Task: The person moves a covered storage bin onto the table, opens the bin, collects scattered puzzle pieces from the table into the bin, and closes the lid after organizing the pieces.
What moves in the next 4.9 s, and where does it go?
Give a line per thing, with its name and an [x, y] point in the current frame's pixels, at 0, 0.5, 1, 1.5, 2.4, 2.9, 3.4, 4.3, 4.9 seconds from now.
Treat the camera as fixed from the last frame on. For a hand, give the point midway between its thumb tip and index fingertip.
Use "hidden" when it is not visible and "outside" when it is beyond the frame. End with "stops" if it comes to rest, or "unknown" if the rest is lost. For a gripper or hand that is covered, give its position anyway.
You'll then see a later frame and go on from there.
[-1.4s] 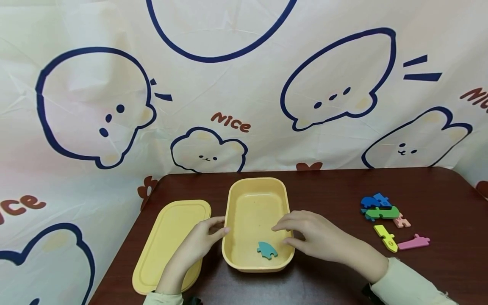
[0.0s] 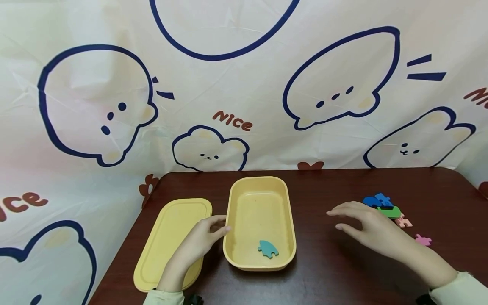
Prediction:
right hand: [326, 221] [345, 218] [358, 215] [369, 212] [378, 210] [379, 213] [378, 216] [380, 213] [379, 211]

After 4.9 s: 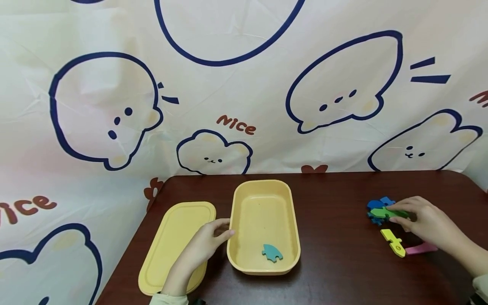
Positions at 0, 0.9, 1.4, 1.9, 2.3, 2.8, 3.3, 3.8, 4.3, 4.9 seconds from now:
green puzzle piece: [389, 213] [365, 212] [351, 213] [338, 213] [328, 211] [312, 210] [302, 211] [290, 212] [280, 216] [273, 222]
right hand: [384, 215] [361, 215] [347, 215] [334, 214] [323, 213] [308, 211] [298, 213] [287, 214] [276, 218] [269, 224]

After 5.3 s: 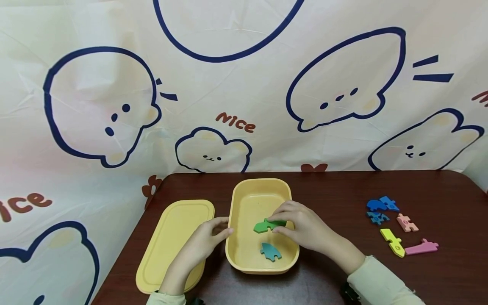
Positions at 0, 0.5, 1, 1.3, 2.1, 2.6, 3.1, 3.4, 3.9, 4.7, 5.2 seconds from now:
green puzzle piece: [269, 225] [266, 227] [263, 229] [262, 228] [260, 228] [261, 229] [263, 236] stops
right hand: [265, 227] [261, 229] [258, 230] [257, 231] [255, 231] [255, 231] [255, 230] [256, 229] [257, 229] [265, 230] [275, 230]

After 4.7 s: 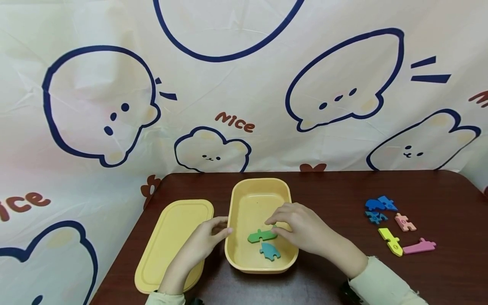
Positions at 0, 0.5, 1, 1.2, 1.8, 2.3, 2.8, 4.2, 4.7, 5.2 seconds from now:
right hand: [265, 229] [274, 230] [289, 230] [294, 231] [312, 233] [330, 234] [346, 235] [375, 236] [378, 238] [381, 241]

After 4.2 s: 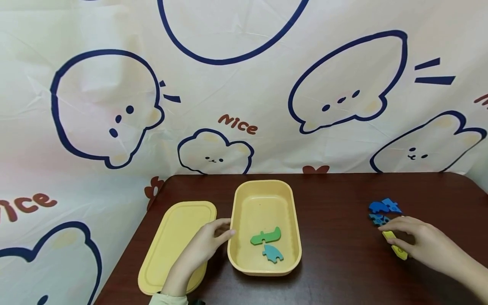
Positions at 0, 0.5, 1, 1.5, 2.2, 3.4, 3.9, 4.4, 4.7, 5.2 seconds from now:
yellow puzzle piece: [394, 244] [394, 244] [395, 243] [395, 243] [396, 244] [386, 237] [376, 236] [369, 238] [361, 240] [350, 237]
right hand: [379, 238] [382, 241] [385, 244] [385, 248] [387, 247] [376, 240] [366, 238] [357, 241] [350, 245] [340, 242]

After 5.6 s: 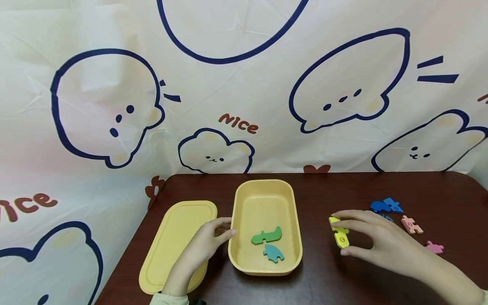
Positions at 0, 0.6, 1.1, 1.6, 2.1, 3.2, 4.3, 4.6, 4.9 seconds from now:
yellow puzzle piece: [339, 233] [326, 228] [315, 229] [307, 229] [298, 222] [280, 218] [272, 217] stops
right hand: [330, 238] [317, 234] [306, 235] [299, 235] [290, 229] [272, 224] [264, 222] stops

